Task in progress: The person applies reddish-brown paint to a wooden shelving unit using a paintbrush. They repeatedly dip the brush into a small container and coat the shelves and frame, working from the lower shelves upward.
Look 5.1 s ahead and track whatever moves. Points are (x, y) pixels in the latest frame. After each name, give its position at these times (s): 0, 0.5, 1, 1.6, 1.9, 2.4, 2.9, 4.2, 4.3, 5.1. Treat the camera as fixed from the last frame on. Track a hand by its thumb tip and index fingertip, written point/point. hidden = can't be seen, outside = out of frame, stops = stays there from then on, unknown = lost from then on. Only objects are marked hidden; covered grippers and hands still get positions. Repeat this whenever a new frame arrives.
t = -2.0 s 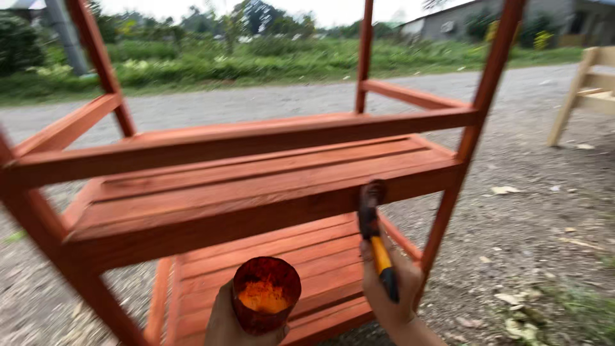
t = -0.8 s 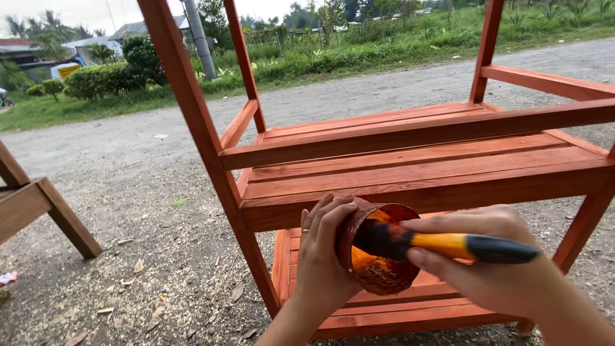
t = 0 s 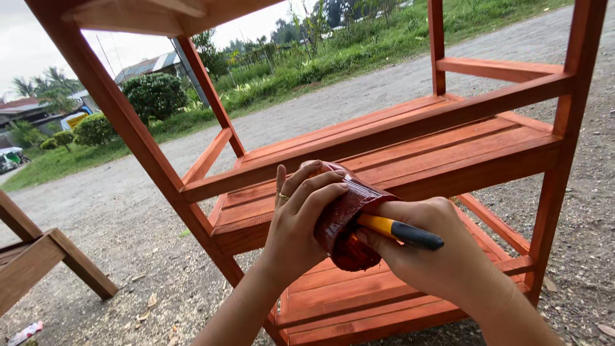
paintbrush with yellow and black handle: (386, 228) (402, 242) (334, 216) (292, 226) (332, 206) (274, 216) (509, 158) (576, 134) (594, 129) (527, 156)
cut plastic bottle paint container: (351, 217) (370, 220) (283, 247) (256, 269) (246, 271) (250, 269) (312, 229) (360, 223) (375, 221) (429, 208)
left hand: (347, 214)/(344, 185) (369, 257)/(344, 191) (310, 269)/(272, 234) (283, 284)/(234, 255) (272, 284)/(224, 263) (277, 280)/(229, 259) (340, 249)/(293, 212) (391, 241)/(345, 202) (406, 238)/(358, 200) (465, 226)/(403, 186)
right hand: (362, 234)/(357, 217) (386, 254)/(372, 229) (335, 222)/(334, 202) (291, 234)/(294, 215) (304, 211)/(310, 189) (279, 219)/(280, 197) (492, 161)/(502, 155) (559, 145)/(574, 133) (572, 138)/(589, 126) (516, 166)/(530, 148)

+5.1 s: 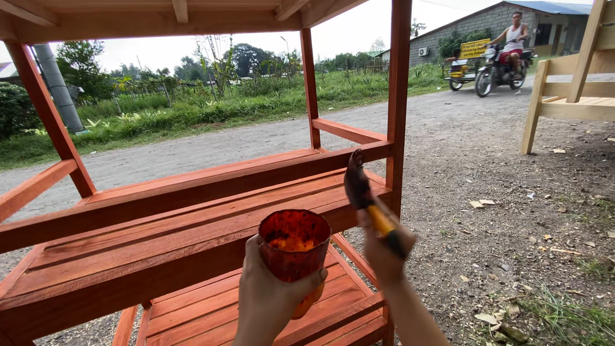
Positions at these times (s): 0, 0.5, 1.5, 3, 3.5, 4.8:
paintbrush with yellow and black handle: (372, 204) (413, 251) (361, 253) (373, 200) (407, 190) (430, 181)
cut plastic bottle paint container: (294, 253) (323, 282) (327, 245) (288, 252) (293, 255) (285, 261)
left hand: (324, 270)/(273, 232) (338, 310)/(293, 249) (323, 248)/(328, 209) (317, 275)/(262, 234) (320, 277)/(266, 239) (314, 281)/(259, 244)
right hand: (365, 212)/(374, 197) (409, 269)/(389, 244) (342, 270)/(331, 255) (370, 206)/(382, 191) (398, 191)/(406, 180) (425, 185)/(430, 180)

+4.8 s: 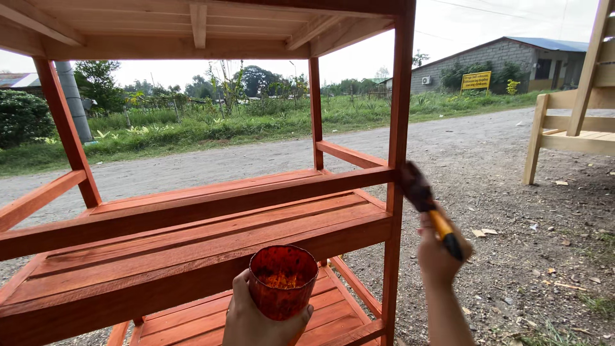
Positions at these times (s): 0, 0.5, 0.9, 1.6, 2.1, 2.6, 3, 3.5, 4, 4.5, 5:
paintbrush with yellow and black handle: (430, 208) (364, 162) (351, 155) (391, 169) (387, 204) (351, 234) (281, 240) (152, 115) outside (115, 207) (63, 318)
cut plastic bottle paint container: (283, 282) (258, 278) (234, 281) (345, 287) (304, 286) (245, 281) (160, 263) (19, 129) outside outside outside
left hand: (311, 304)/(258, 263) (282, 309)/(232, 259) (259, 309)/(212, 258) (349, 301)/(312, 258) (328, 324)/(268, 260) (282, 315)/(204, 253) (208, 304)/(103, 239) (3, 216)/outside outside outside outside
right hand: (425, 212)/(430, 207) (357, 172)/(377, 183) (348, 153)/(358, 156) (390, 177)/(396, 176) (386, 213)/(382, 203) (351, 249)/(356, 225) (273, 234)/(286, 249) (107, 102)/(159, 136) outside (119, 200)/(118, 213) (70, 303)/(76, 313)

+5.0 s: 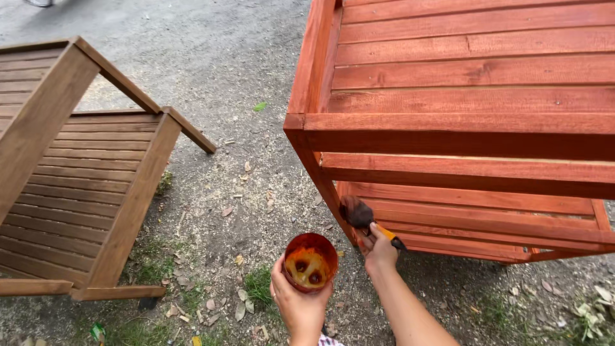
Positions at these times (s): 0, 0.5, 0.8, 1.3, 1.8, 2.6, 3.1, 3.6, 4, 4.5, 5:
paintbrush with yellow and black handle: (371, 224) (365, 215) (380, 221) (350, 234) (340, 228) (345, 227) (348, 239) (352, 221) (339, 158) (470, 221) (437, 254)
cut plastic bottle paint container: (309, 262) (294, 244) (296, 237) (285, 249) (280, 244) (283, 257) (284, 254) (285, 246) (307, 233) (372, 221) (428, 234)
left hand: (331, 280)/(282, 253) (318, 259)/(268, 242) (319, 251)/(271, 237) (313, 258)/(261, 253) (309, 254)/(256, 250) (310, 272)/(256, 261) (307, 266)/(258, 255) (310, 259)/(260, 248) (333, 248)/(277, 230) (401, 246)/(339, 205) (435, 253)/(395, 209)
right hand: (374, 220)/(374, 221) (380, 221)/(369, 215) (382, 224)/(380, 220) (365, 237)/(345, 221) (357, 231)/(337, 215) (361, 238)/(345, 222) (361, 255)/(342, 229) (366, 229)/(351, 211) (357, 154)/(345, 133) (464, 226)/(459, 203) (435, 271)/(426, 240)

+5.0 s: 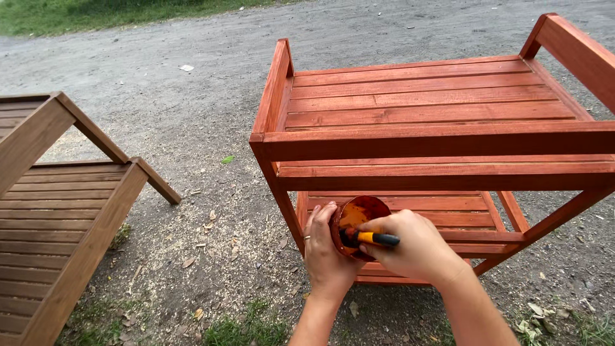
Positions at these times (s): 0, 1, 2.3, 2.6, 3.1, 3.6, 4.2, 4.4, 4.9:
paintbrush with yellow and black handle: (365, 237) (386, 233) (406, 223) (408, 230) (420, 248) (521, 268) outside outside (585, 239)
cut plastic bottle paint container: (359, 226) (379, 225) (396, 216) (399, 223) (411, 243) (500, 252) (534, 245) (516, 247) (510, 240)
left hand: (368, 243)/(333, 206) (383, 242)/(355, 203) (403, 233)/(372, 189) (404, 241)/(373, 196) (403, 253)/(388, 212) (500, 277)/(478, 217) (548, 277)/(503, 218) (532, 281)/(485, 224) (528, 271)/(481, 218)
right hand: (364, 250)/(357, 229) (382, 247)/(375, 224) (396, 237)/(395, 218) (397, 246)/(395, 228) (410, 258)/(411, 238) (500, 272)/(498, 258) outside outside (589, 241)/(583, 241)

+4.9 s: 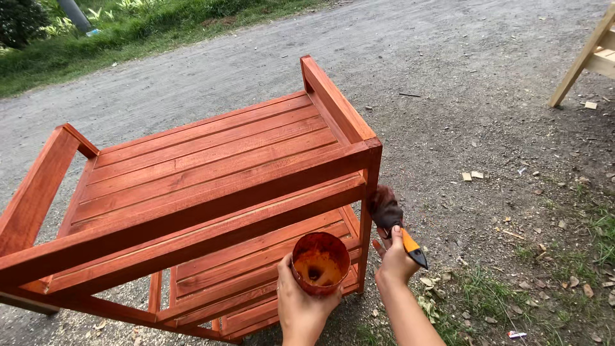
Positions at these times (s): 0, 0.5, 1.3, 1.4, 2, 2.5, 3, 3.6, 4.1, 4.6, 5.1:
paintbrush with yellow and black handle: (397, 229) (444, 163) (399, 241) (399, 264) (417, 207) (408, 235) (386, 273) (406, 234) (443, 231) (387, 289) (387, 278)
cut plastic bottle paint container: (319, 263) (324, 261) (322, 256) (326, 256) (315, 261) (317, 266) (317, 301) (324, 280) (329, 278) (332, 306) (325, 320)
left hand: (338, 287)/(293, 250) (342, 284)/(296, 249) (343, 278)/(297, 247) (346, 279)/(299, 247) (338, 279)/(293, 252) (341, 287)/(296, 258) (338, 325)/(294, 290) (346, 302)/(304, 273) (352, 298)/(308, 268) (352, 323)/(314, 294) (347, 335)/(307, 309)
right hand: (398, 230)/(398, 230) (446, 169)/(439, 165) (395, 250)/(403, 244) (399, 258)/(406, 262) (425, 199)/(423, 198) (414, 236)/(410, 232) (390, 264)/(385, 266) (412, 229)/(400, 227) (456, 233)/(441, 228) (390, 276)/(385, 279) (396, 275)/(385, 272)

